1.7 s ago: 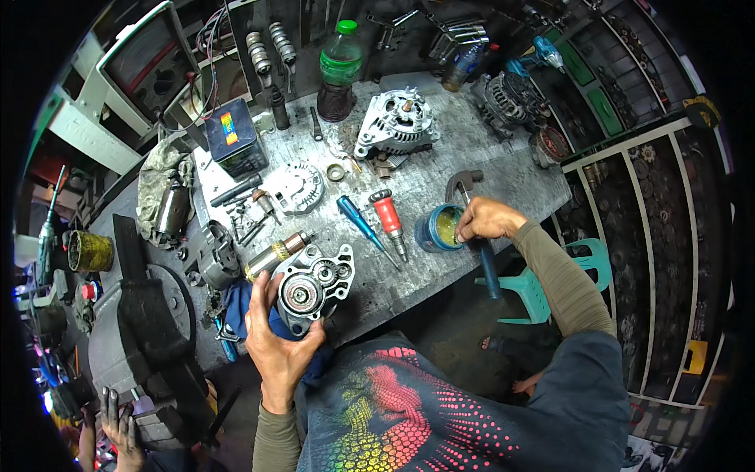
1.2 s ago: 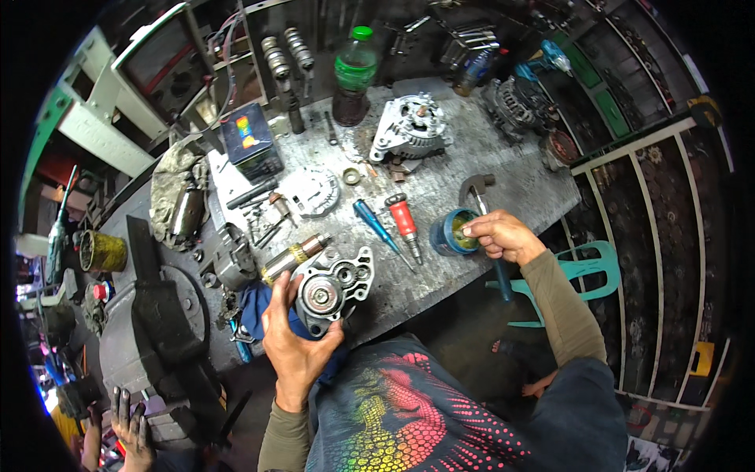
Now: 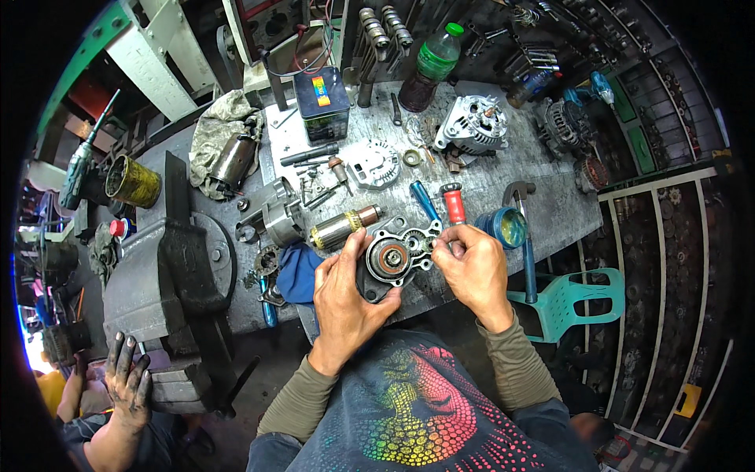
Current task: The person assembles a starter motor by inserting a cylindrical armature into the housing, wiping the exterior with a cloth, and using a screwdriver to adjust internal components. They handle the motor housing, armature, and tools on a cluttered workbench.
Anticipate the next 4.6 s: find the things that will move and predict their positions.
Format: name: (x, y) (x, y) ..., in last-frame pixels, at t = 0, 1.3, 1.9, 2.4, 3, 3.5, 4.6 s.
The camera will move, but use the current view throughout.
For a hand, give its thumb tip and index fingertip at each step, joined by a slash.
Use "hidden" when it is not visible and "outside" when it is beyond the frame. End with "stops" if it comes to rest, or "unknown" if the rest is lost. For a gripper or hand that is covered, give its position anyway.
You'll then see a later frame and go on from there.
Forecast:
small roller bearing cage: hidden hidden (312, 176) (303, 215) (314, 220) (311, 217) (332, 217)
left hand: (390, 290)/(360, 229) (302, 253)/(277, 224) (319, 184)/(304, 161) (318, 220)/(301, 203) (318, 224)/(307, 212) (313, 222)/(306, 208) (339, 220)/(332, 207)
right hand: (436, 246)/(443, 245) (322, 174)/(313, 172) (320, 171)/(317, 175) (328, 185)/(324, 182) (331, 188)/(324, 184) (324, 177)/(319, 169) (344, 214)/(330, 210)

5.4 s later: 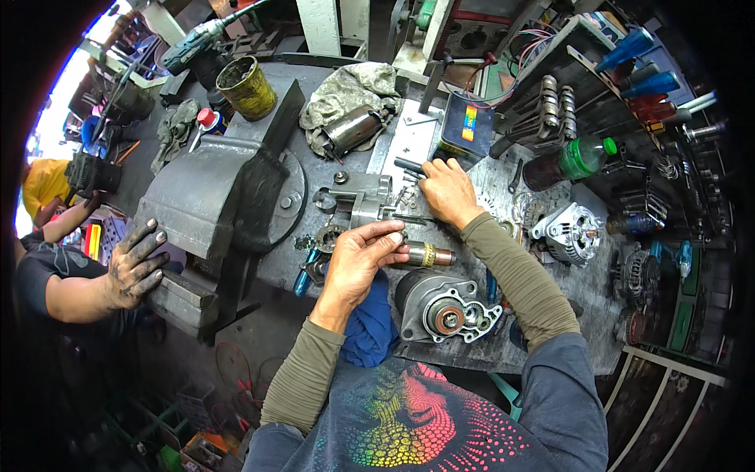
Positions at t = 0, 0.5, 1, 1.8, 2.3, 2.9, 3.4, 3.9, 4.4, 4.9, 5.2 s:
copper-tipped metal plunger: (442, 201) (442, 201) (442, 201) (442, 201) (442, 201) (442, 201) (442, 201) (442, 201) (442, 201) (418, 214) (400, 216)
small roller bearing cage: (400, 236) (404, 230) (418, 230) (397, 231) (399, 213) (420, 212) (379, 217) (361, 232) (352, 235) (372, 233) (370, 233)
left hand: (395, 235)/(401, 225) (397, 230)/(401, 220) (414, 236)/(412, 222) (389, 233)/(393, 216) (397, 219)/(396, 204) (419, 219)/(413, 199) (373, 221)/(367, 203) (351, 235)/(349, 215) (343, 240)/(339, 219) (361, 235)/(358, 215) (358, 234)/(355, 216)
right hand: (428, 190)/(429, 190) (428, 199)/(428, 191) (426, 235)/(428, 228) (421, 190)/(414, 184) (423, 196)/(424, 186) (428, 220)/(433, 212) (443, 174)/(443, 161) (433, 186)/(431, 170) (452, 201)/(453, 163) (417, 202)/(411, 172) (447, 198)/(430, 178)

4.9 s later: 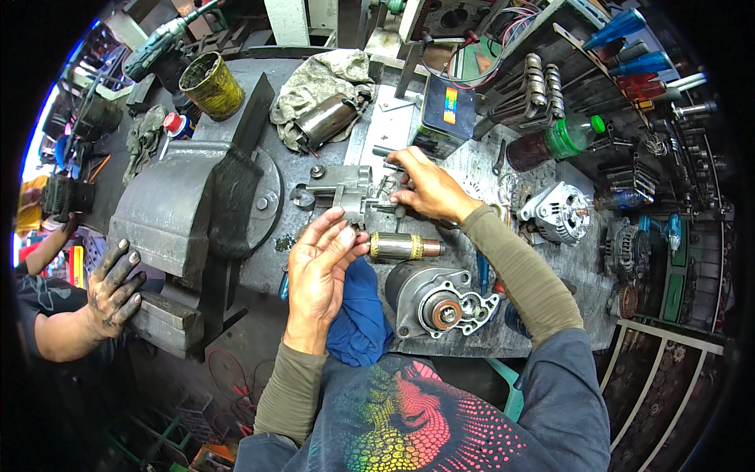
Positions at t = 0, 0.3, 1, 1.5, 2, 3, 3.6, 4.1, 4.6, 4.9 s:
copper-tipped metal plunger: (402, 204) (384, 207) stops
small roller bearing cage: (355, 229) (353, 228) (366, 223) (380, 214) (437, 214) hidden (426, 416) (491, 356) (466, 299) (466, 301)
left hand: (344, 232)/(339, 210) (340, 232)/(335, 211) (353, 229)/(350, 207) (369, 219)/(367, 199) (418, 213)/(419, 191) (385, 349)/(380, 312) (415, 416)/(406, 384) (487, 368)/(476, 340) (448, 343)/(445, 306) (440, 339)/(450, 288)
right hand: (400, 191)/(391, 161) (430, 184)/(411, 165) (421, 188)/(398, 166) (422, 189)/(396, 160) (445, 228)/(466, 156) (418, 340)/(408, 353) (442, 426)/(453, 420) (495, 366)/(494, 350) (471, 305)/(475, 287) (469, 308)/(473, 294)

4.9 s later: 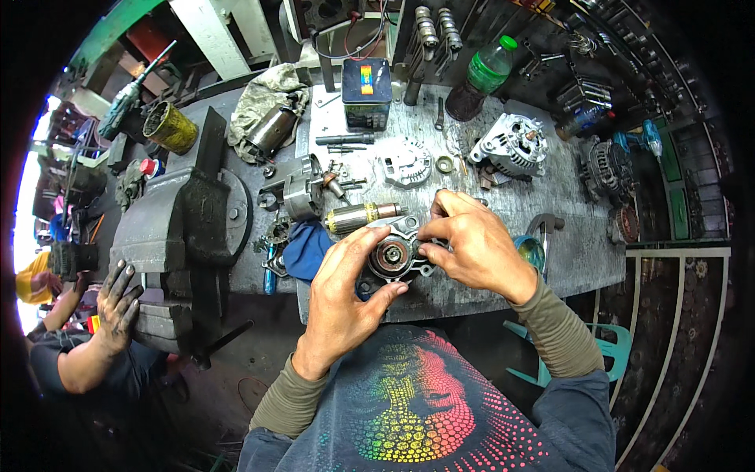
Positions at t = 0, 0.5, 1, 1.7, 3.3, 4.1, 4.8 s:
left hand: (401, 287)/(386, 228) (394, 285)/(381, 226) (396, 279)/(380, 219) (394, 296)/(400, 220) (395, 291)/(401, 217) (394, 294)/(375, 225) (240, 356)/(244, 362)
right hand: (426, 252)/(426, 237) (428, 252)/(433, 247) (431, 246)/(434, 238) (546, 284)/(548, 260) (430, 299)/(411, 253) (433, 289)/(414, 242) (522, 302)/(534, 266)

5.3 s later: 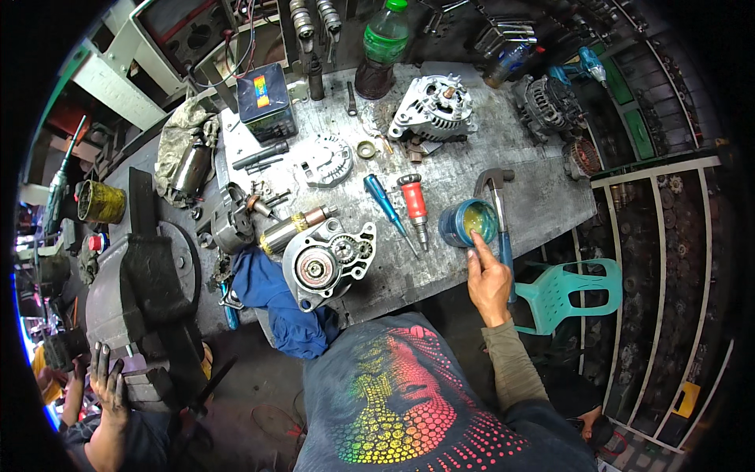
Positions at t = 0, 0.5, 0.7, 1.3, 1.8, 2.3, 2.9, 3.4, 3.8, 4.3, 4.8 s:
blue cloth: (283, 304) (283, 304) (283, 304) (283, 304) (283, 304) (283, 304) (283, 304) (283, 304) (266, 384) (226, 415) (248, 416)
left hand: (112, 363)/(120, 363) (164, 379)/(171, 380) (190, 387)/(197, 388) (260, 396)/(265, 400) (270, 395)/(274, 398) (290, 413)/(293, 415) (342, 424)/(344, 425) (290, 351)/(266, 343) (229, 382)/(221, 361) (179, 399)/(186, 386) (219, 420)/(217, 383)
right hand: (471, 255)/(473, 233) (477, 250)/(482, 243) (471, 252)/(483, 228) (467, 268)/(487, 232) (477, 259)/(483, 236) (479, 249)/(486, 228) (476, 245)/(483, 236) (385, 317)/(341, 285) (339, 348)/(290, 343) (252, 421)/(224, 409) (190, 369)/(204, 364)

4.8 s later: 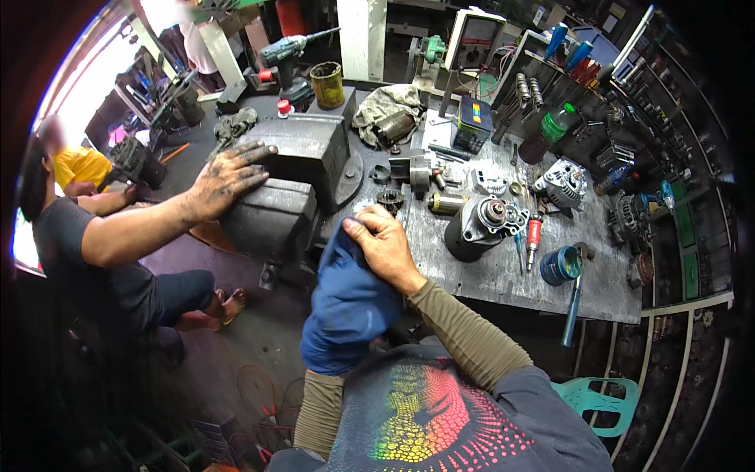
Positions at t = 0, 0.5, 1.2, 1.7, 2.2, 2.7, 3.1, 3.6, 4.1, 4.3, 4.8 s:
blue cloth: (346, 301) (353, 303) (364, 326) (394, 286) (457, 349) (556, 366) (576, 356) (589, 346) (554, 349) (545, 350) (509, 349)
gray metal solenoid housing: (413, 171) (413, 171) (408, 169) (434, 219) (501, 337) (574, 370) (580, 382) (589, 372) (556, 373) (551, 370) (523, 357)
left hand: (323, 280)/(337, 259) (358, 273)/(363, 255) (385, 302)/(383, 282) (456, 274)/(442, 238) (509, 322)/(498, 284) (572, 379)/(592, 345) (586, 376)/(604, 343) (598, 362)/(613, 336) (549, 362)/(567, 332) (541, 366)/(563, 337) (526, 311)/(523, 284)
right hand: (342, 221)/(348, 232) (379, 297)/(381, 280) (417, 162)/(430, 142) (459, 229)/(469, 208) (466, 322)/(448, 323) (581, 380)/(582, 345) (584, 381)/(594, 348) (594, 380)/(596, 344) (599, 356)/(589, 344) (589, 356)/(577, 352) (555, 348)/(567, 332)

